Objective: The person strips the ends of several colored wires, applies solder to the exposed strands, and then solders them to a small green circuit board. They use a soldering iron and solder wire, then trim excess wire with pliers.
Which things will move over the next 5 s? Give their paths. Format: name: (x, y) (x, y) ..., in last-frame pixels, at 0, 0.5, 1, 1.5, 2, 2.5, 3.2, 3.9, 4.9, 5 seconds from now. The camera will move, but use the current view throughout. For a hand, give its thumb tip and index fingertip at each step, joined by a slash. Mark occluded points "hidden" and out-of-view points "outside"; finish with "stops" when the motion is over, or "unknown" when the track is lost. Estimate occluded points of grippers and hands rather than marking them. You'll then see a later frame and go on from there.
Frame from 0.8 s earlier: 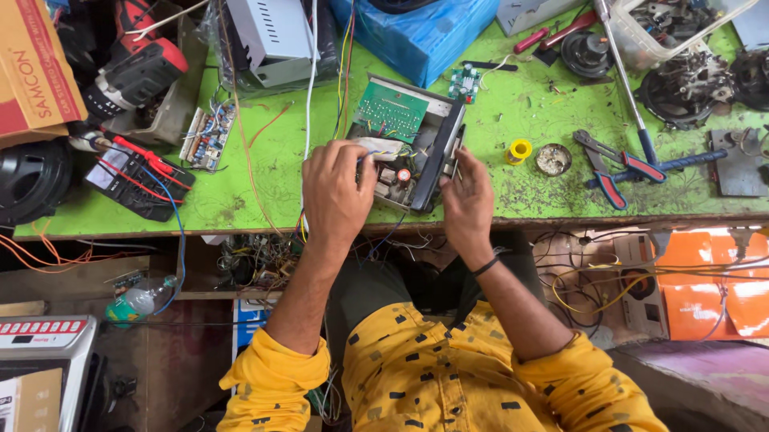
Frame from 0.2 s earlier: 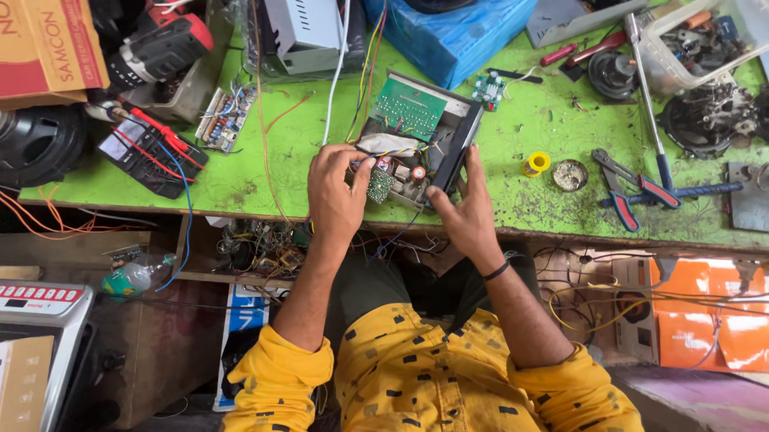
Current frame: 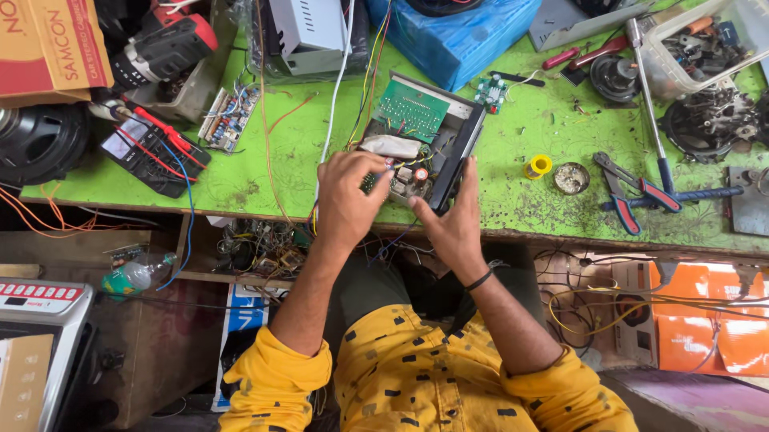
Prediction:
small green circuit board: (370, 182) (377, 187) (384, 191) (391, 196) (391, 196) (391, 196) (391, 196) (433, 193) (452, 195) (452, 195)
left hand: (389, 175)/(381, 170) (444, 140)/(433, 147) (439, 129)/(439, 128) (474, 111)/(447, 135) (494, 110)/(447, 144) (455, 132)/(452, 124) (469, 81)/(466, 67) (426, 108)/(437, 89) (485, 161)/(489, 150) (488, 156)/(487, 147)
right hand: (414, 200)/(474, 157) (422, 201)/(472, 146) (423, 198)/(475, 148) (424, 200)/(471, 148) (426, 201)/(471, 149) (430, 200)/(469, 148) (432, 200)/(471, 147) (477, 174)/(485, 121) (504, 167)/(505, 161) (536, 170)/(539, 167)

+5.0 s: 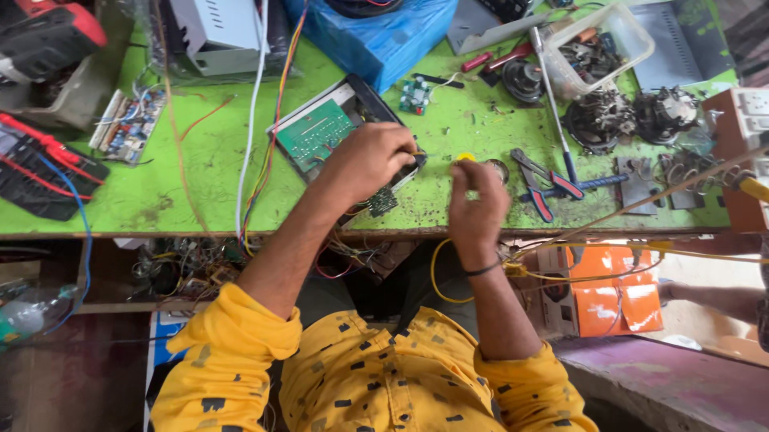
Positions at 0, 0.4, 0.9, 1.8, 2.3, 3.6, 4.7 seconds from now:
wire stripper pliers with red and blue handles: (540, 181) (530, 173) (481, 211) (480, 179) (450, 145) (456, 164) (508, 115)
thin black wire: (423, 155) (427, 150) (425, 146) (435, 109) (444, 102) (447, 121) (428, 108)
left hand: (412, 158)/(411, 149) (418, 153)/(420, 145) (413, 151)/(411, 147) (430, 106)/(424, 107) (441, 101)/(438, 107) (447, 122)/(435, 129) (433, 113)/(426, 115)
right hand: (458, 169)/(461, 166) (521, 192)/(550, 171) (495, 206)/(471, 207) (472, 203)/(466, 157) (443, 181)/(442, 126) (445, 173)/(437, 163) (483, 129)/(512, 111)

